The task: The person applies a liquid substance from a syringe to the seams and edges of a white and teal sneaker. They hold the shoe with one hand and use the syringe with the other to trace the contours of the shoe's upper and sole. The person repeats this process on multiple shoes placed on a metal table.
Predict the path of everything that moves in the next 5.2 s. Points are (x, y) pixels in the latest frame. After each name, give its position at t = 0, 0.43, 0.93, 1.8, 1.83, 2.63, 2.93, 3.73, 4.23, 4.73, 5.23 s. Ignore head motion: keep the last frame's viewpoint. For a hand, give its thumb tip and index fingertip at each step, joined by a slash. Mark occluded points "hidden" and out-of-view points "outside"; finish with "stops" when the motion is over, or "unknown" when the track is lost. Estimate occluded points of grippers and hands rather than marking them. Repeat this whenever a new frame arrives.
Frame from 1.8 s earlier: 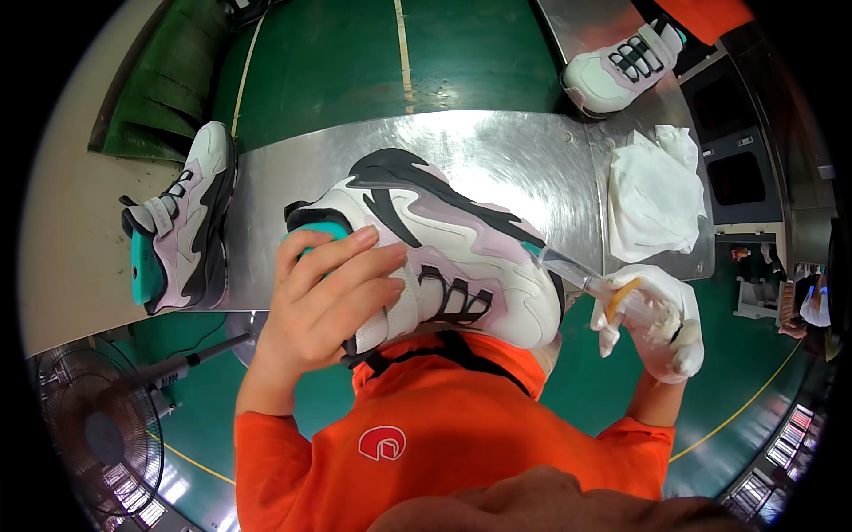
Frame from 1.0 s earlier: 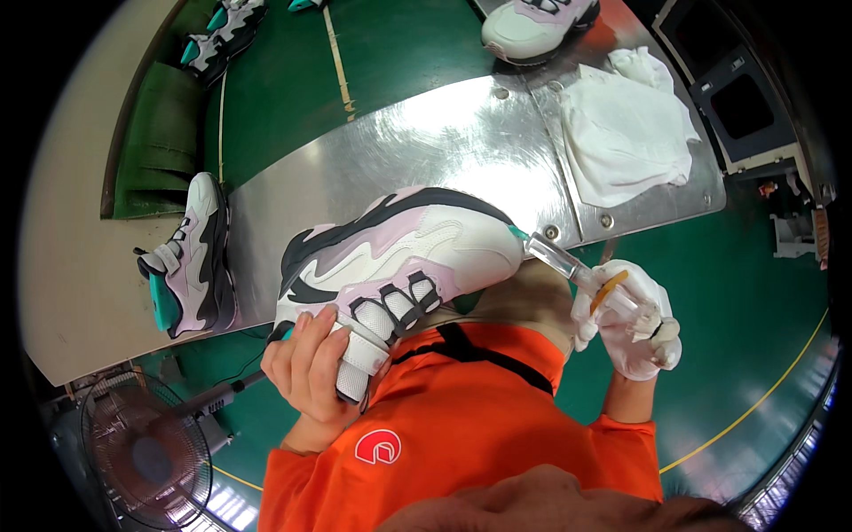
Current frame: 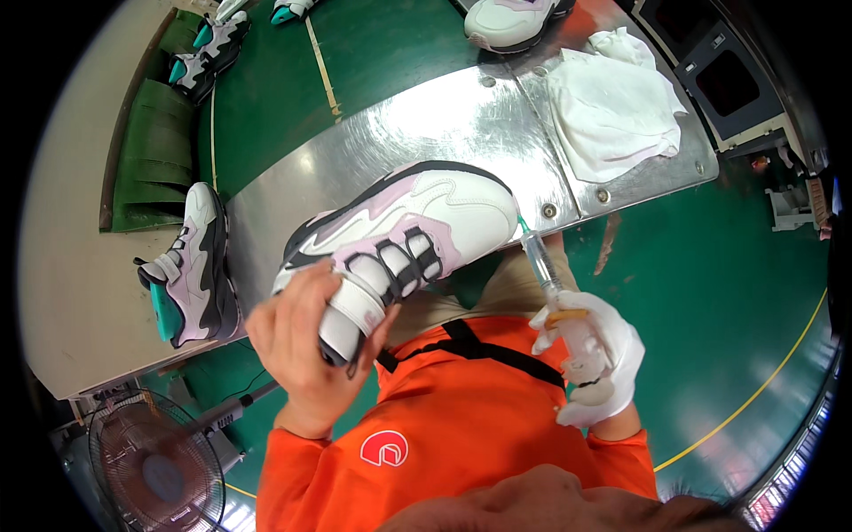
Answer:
clear syringe with teal tip: (558, 303) (524, 292) (613, 214) (422, 175) (421, 177) (557, 121) (595, 140) (582, 142) (581, 142) (533, 166) (557, 163)
white, lilac and teal sneaker: (397, 242) (397, 213) (376, 241) (360, 242) (359, 242) (359, 217) (329, 156) (360, 208) (348, 217) (335, 189) (343, 231)
left hand: (376, 309)/(334, 277) (363, 248)/(314, 193) (315, 291)/(325, 269) (322, 277)/(341, 250) (322, 276)/(341, 250) (313, 266)/(292, 220) (288, 220)/(270, 149) (362, 254)/(358, 225) (410, 190)/(411, 149) (402, 167)/(412, 143) (419, 196)/(438, 155)
right hand: (541, 417)/(557, 301) (499, 381)/(517, 300) (600, 357)/(612, 209) (445, 286)/(410, 183) (444, 287)/(407, 187) (514, 216)/(559, 113) (538, 199)/(594, 135) (528, 188)/(580, 128) (530, 184)/(579, 127) (500, 205)/(528, 120) (515, 217)/(563, 131)

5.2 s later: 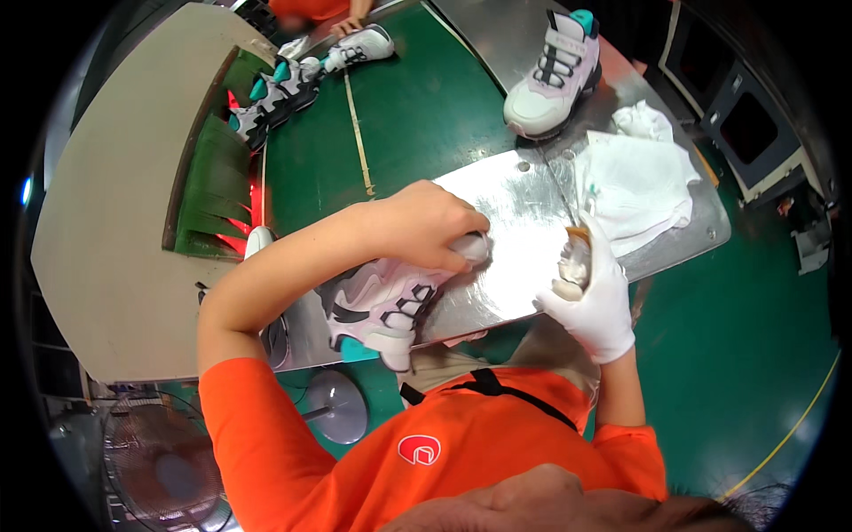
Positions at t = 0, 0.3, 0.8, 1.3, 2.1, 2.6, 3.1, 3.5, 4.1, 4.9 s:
clear syringe with teal tip: (578, 242) (618, 241) (608, 257) (571, 206) (603, 83) (625, 69) (621, 297) (584, 297) (583, 304) (604, 223)
white, lilac and teal sneaker: (397, 290) (374, 274) (403, 285) (410, 265) (442, 242) (480, 242) (422, 298) stops
left hand: (462, 267)/(480, 231) (343, 259)/(344, 181) (364, 227)/(378, 142) (383, 182)/(420, 119) (446, 155)/(440, 75) (458, 321)/(424, 258) (363, 279)/(367, 253) (362, 284)/(362, 255) stops
right hand: (540, 288)/(584, 214) (582, 290)/(622, 215) (687, 369)/(614, 230) (734, 372)/(583, 204) (527, 199)/(592, 56) (548, 131)/(628, 55) (599, 348)/(614, 278) (621, 367)/(582, 294) (614, 381)/(580, 300) (596, 290)/(603, 208)

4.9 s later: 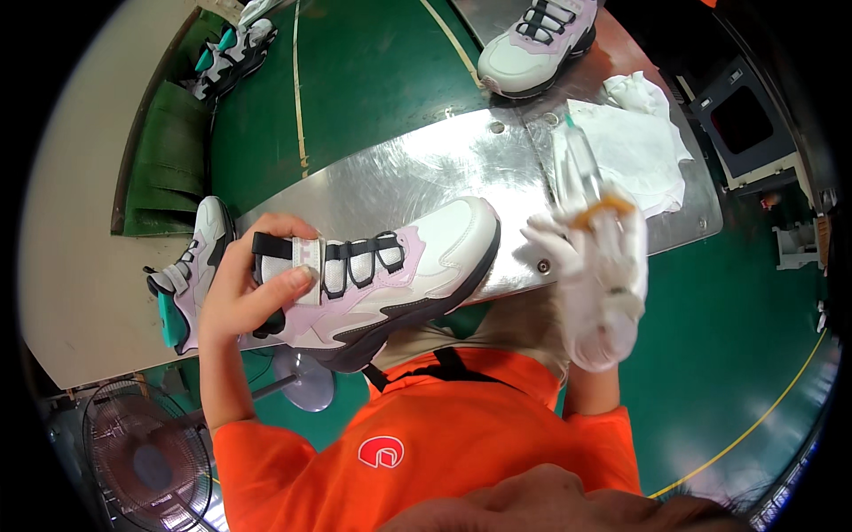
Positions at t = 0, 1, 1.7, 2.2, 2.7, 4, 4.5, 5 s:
clear syringe with teal tip: (596, 206) (515, 115) outside (634, 187) (572, 184) (392, 163) (406, 178) (595, 195)
white, lilac and teal sneaker: (375, 279) (344, 282) (329, 327) (300, 326) (335, 272) (322, 230) (325, 232) (348, 171)
left hand: (305, 273)/(307, 235) (298, 385)/(284, 301) (355, 272)/(365, 151) (253, 249)/(255, 160) (286, 158)/(312, 99) (242, 142)/(266, 109) (244, 139)/(271, 113) (279, 49)/(298, 29)
right hand: (582, 287)/(595, 187) (392, 203)/(518, 69) (223, 105)/outside (572, 234)/(617, 158) (703, 353)/(606, 147) (475, 268)/(398, 158) (528, 269)/(405, 165) (533, 253)/(594, 170)

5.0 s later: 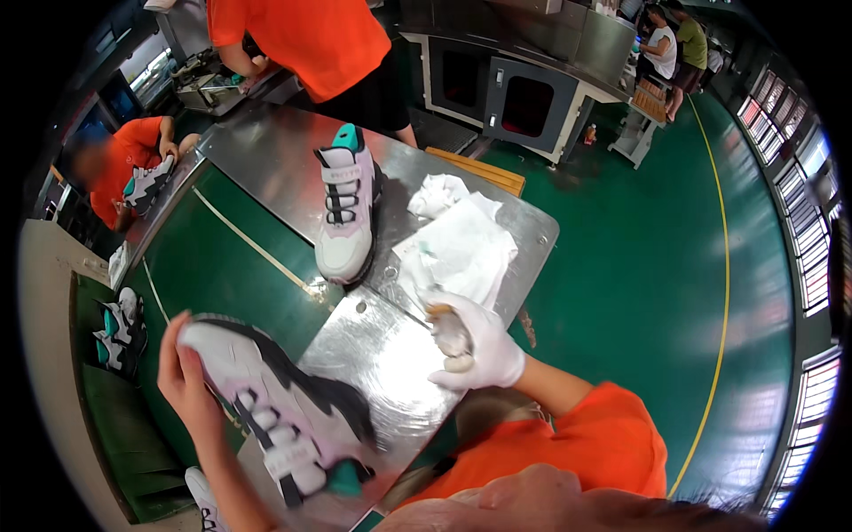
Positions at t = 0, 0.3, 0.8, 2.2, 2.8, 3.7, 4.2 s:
clear syringe with teal tip: (442, 313) (472, 314) (496, 309) (493, 297) (412, 401) (415, 400) (429, 398)
white, lilac and teal sneaker: (282, 406) (159, 231) (181, 203) hidden hidden hidden hidden
white, lilac and teal sneaker: (346, 206) (346, 206) (346, 206) (311, 469) (331, 481) (337, 480) (344, 481)
left hand: (178, 337)/(179, 311) (112, 245)/(111, 255) (224, 197)/(216, 186) (333, 512)/(311, 501) (345, 525)/(339, 520) (352, 526)/(340, 520) (371, 525)/(352, 522)
right hand: (433, 378)/(430, 299) (449, 367)/(464, 307) (471, 373)/(486, 322) (510, 339)/(486, 286) (512, 388)/(413, 388) (509, 381)/(410, 379) (519, 386)/(422, 384)

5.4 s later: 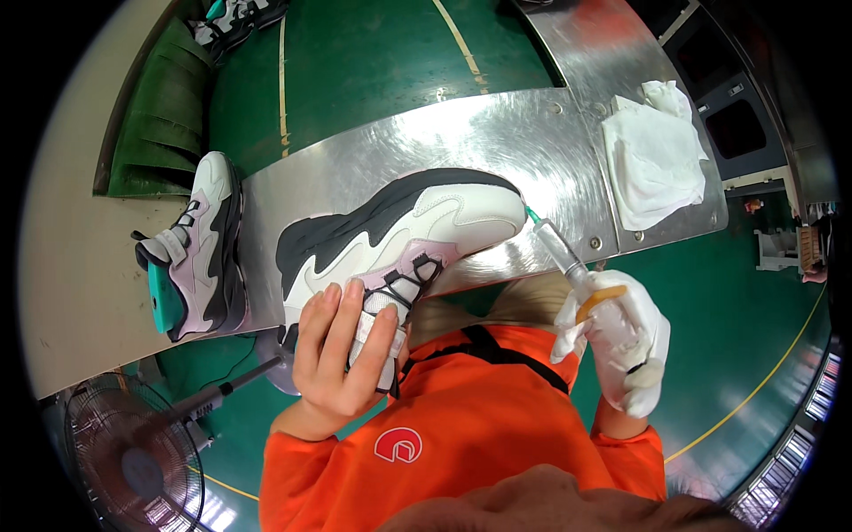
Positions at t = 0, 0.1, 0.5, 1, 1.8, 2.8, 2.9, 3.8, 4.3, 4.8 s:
clear syringe with teal tip: (586, 286) (580, 285) (554, 274) (517, 251) (524, 244) (451, 103) (447, 109) (526, 166) (638, 186) (639, 217)
white, lilac and teal sneaker: (393, 253) (393, 248) (401, 210) (380, 189) (373, 186) (371, 185) (371, 190) (381, 189) (403, 62) outside
left hand: (392, 325)/(388, 308) (388, 320)/(383, 299) (364, 278)/(354, 226) (343, 213)/(335, 155) (473, 172)/(471, 150) (256, 111)/(279, 75) (248, 119)/(273, 93) (252, 122)/(283, 109) outside outside
right hand: (622, 424)/(582, 272) (593, 430)/(576, 277) (537, 394)/(561, 335) (505, 335)/(513, 248) (514, 341)/(518, 240) (594, 251)/(444, 91) (568, 200)/(440, 108) (649, 257)/(523, 146) (588, 234)/(635, 178) (606, 240)/(609, 232)

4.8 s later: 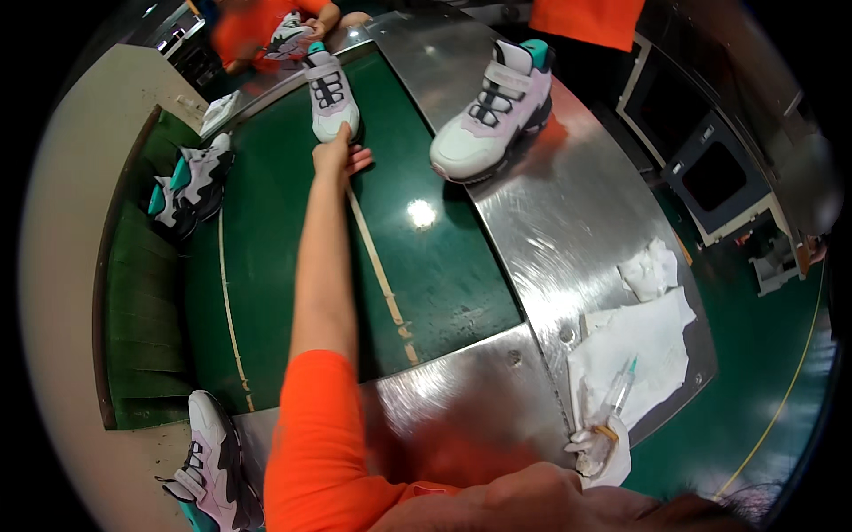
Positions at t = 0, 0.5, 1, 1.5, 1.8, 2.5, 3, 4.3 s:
clear syringe with teal tip: (608, 415) (594, 408) (612, 406) (606, 513) (548, 528) (561, 520) (576, 514) (653, 439)
white, lilac and teal sneaker: (495, 113) (479, 117) (376, 420) (385, 494) (381, 487) (389, 488) (392, 495) (392, 498)
left hand: (339, 126)/(344, 142) (487, 84)/(519, 81) (323, 453)/(350, 443) outside outside outside outside outside
right hand: (570, 455)/(579, 431) (538, 466)/(582, 408) (571, 453)/(609, 393) outside/(610, 485) outside/(546, 505) outside/(561, 500) outside/(575, 495) (605, 501)/(651, 409)

